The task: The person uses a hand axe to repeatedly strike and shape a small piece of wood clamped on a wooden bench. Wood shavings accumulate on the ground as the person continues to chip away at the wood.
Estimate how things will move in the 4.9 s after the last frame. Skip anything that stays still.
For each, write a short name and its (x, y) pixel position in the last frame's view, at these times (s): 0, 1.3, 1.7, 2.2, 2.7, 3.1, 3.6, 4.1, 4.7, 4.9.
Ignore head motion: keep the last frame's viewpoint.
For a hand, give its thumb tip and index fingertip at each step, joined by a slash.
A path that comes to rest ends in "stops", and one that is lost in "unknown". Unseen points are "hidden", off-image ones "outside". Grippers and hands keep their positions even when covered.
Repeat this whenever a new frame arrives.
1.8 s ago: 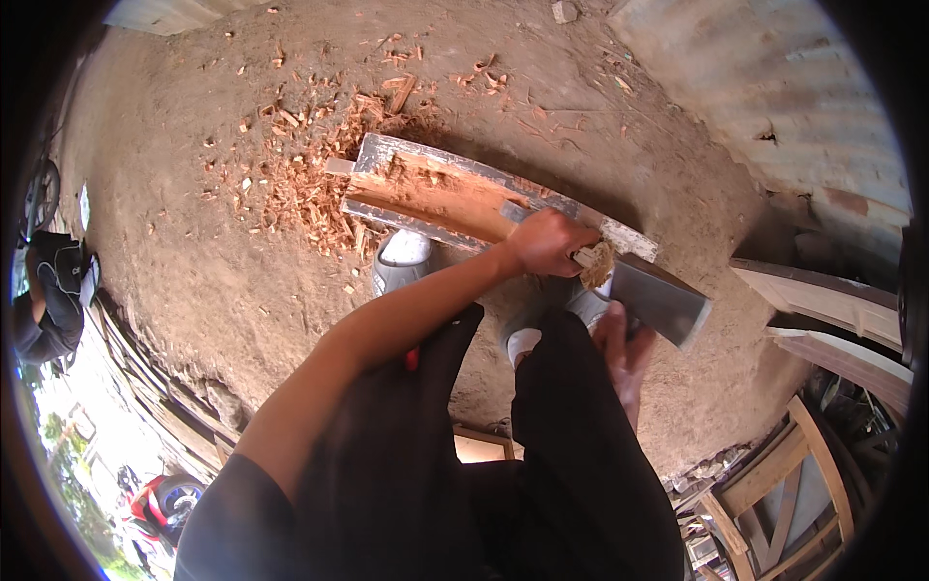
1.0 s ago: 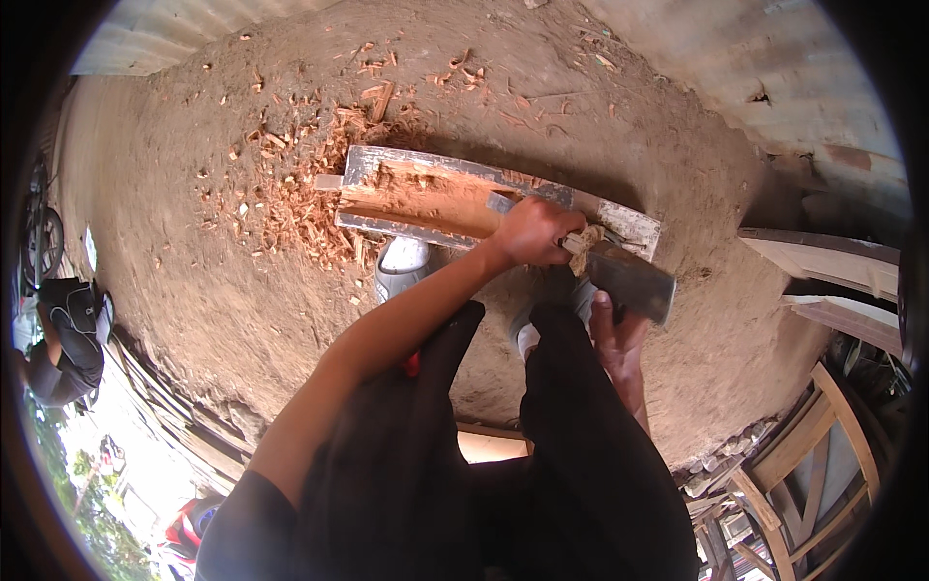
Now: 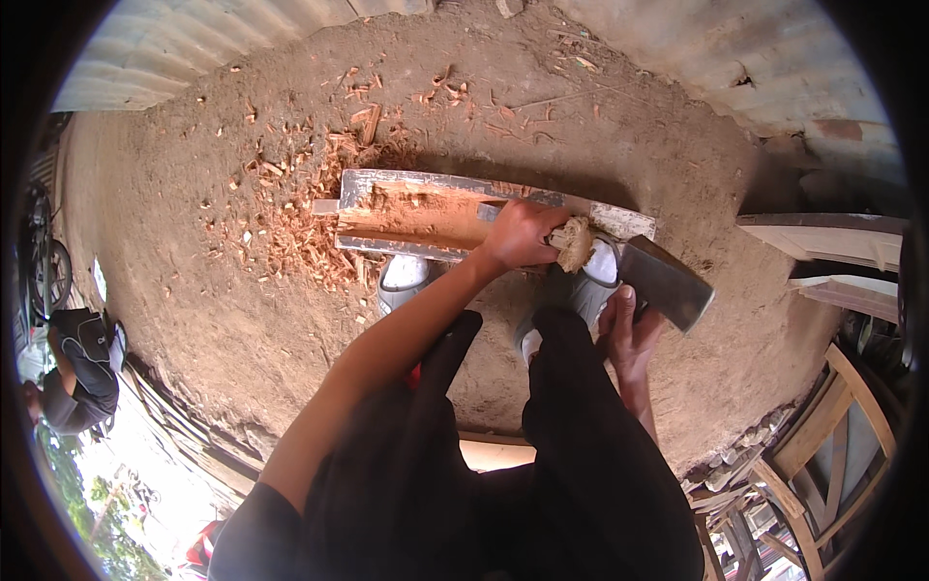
steel hand axe: (659, 288) (611, 270) (654, 282) (622, 292) (625, 288) (621, 267) (658, 302) (638, 270) (645, 271) (616, 266)
right hand: (614, 285)/(608, 284) (597, 278)/(601, 267) (630, 291)/(620, 302) (596, 299)/(600, 277) (593, 292)/(594, 285) (599, 282)/(596, 279) (601, 290)/(610, 273) (607, 283)/(608, 280) (609, 281)/(608, 279) (605, 279)/(605, 269)

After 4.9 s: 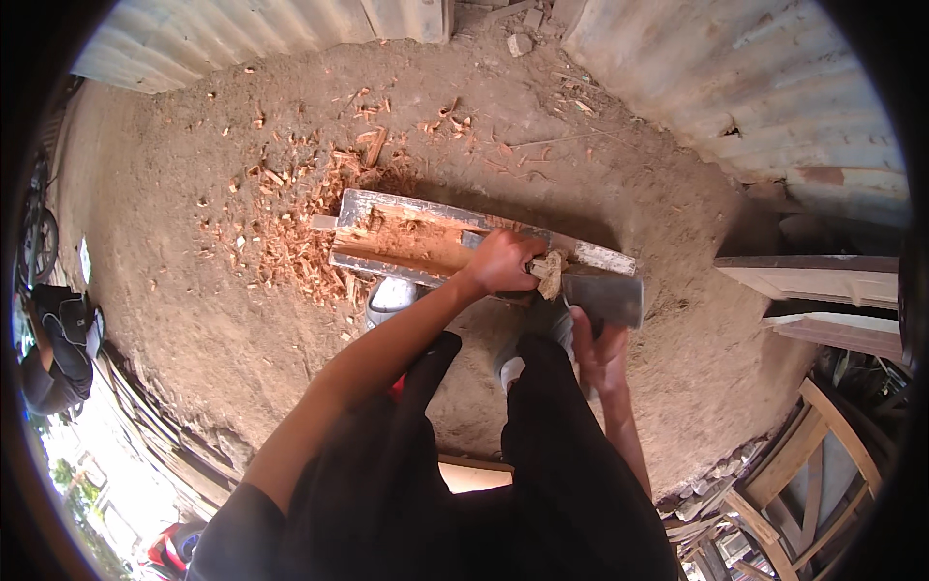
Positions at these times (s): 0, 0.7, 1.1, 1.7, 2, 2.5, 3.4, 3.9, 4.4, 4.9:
steel hand axe: (601, 302) (605, 303) (650, 298) (612, 289) (602, 296) (624, 300) (635, 295) (588, 280) (579, 285) (612, 287)
chisel with frayed wooden handle: (514, 260) (522, 257) (525, 255) (520, 253) (514, 252) (520, 248) (508, 250) (498, 249) (495, 250) (491, 244)
left hand: (532, 273)/(538, 257) (540, 271)/(545, 255) (541, 273)/(545, 255) (539, 263)/(544, 244) (533, 265)/(538, 247) (539, 264)/(539, 246) (529, 262)/(532, 243) (521, 258)/(523, 238) (507, 262)/(513, 246) (509, 254)/(520, 228)
right hand: (589, 314)/(590, 304) (584, 305)/(582, 318) (620, 296)/(604, 323) (592, 297)/(586, 317) (587, 300)/(583, 320) (594, 292)/(586, 319) (598, 296)/(593, 313) (572, 301)/(574, 306) (570, 287)/(571, 296) (572, 295)/(572, 303)

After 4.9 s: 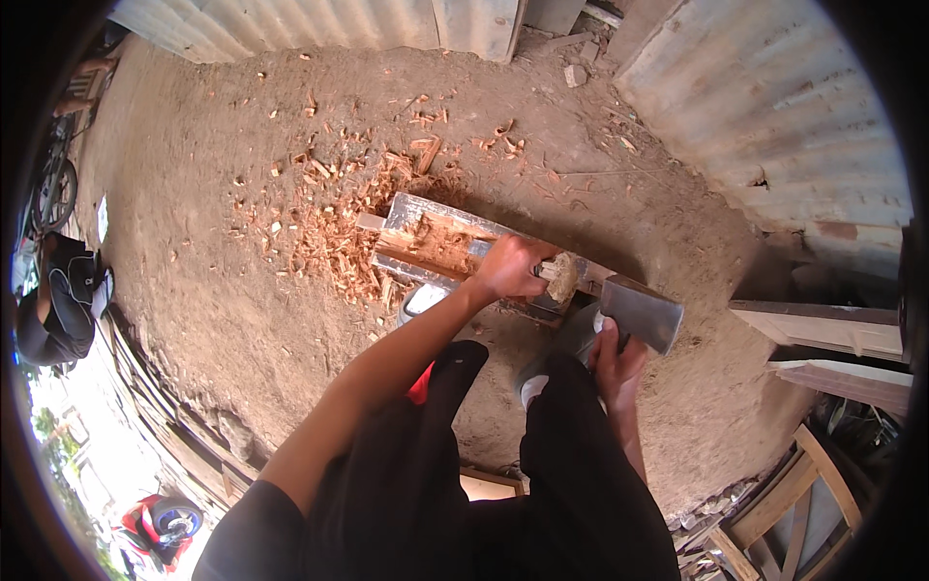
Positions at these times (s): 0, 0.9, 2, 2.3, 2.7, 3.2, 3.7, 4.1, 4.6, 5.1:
steel hand axe: (636, 317) (654, 317) (580, 286) (599, 300) (605, 278) (595, 278) (616, 301) (622, 291) (638, 303) (645, 331)
chisel with frayed wooden handle: (525, 264) (530, 260) (505, 247) (516, 256) (511, 256) (512, 259) (509, 260) (503, 255) (550, 276) (567, 284)
left hand: (542, 277)/(554, 253) (536, 272)/(553, 251) (534, 256)/(530, 235) (531, 266)/(534, 244) (532, 269)/(536, 247) (523, 270)/(538, 247) (527, 272)/(533, 251) (520, 269)/(530, 243) (566, 297)/(582, 269) (592, 306)/(602, 283)
right hand: (598, 321)/(597, 328) (599, 304)/(595, 331) (564, 305)/(571, 320) (576, 304)/(572, 328) (584, 297)/(584, 321) (579, 295)/(579, 322) (577, 305)/(574, 327) (601, 307)/(594, 323) (619, 318)/(609, 331) (630, 346)/(617, 356)

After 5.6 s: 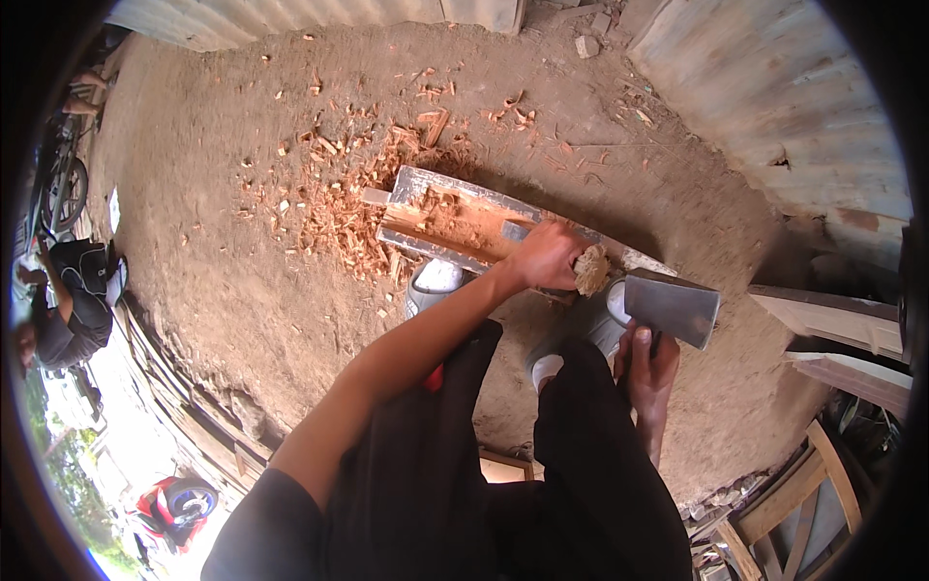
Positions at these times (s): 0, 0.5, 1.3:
steel hand axe: (666, 311) (663, 292) (660, 302)
right hand: (634, 320)/(622, 326) (635, 297)/(622, 317) (629, 294)/(616, 318)

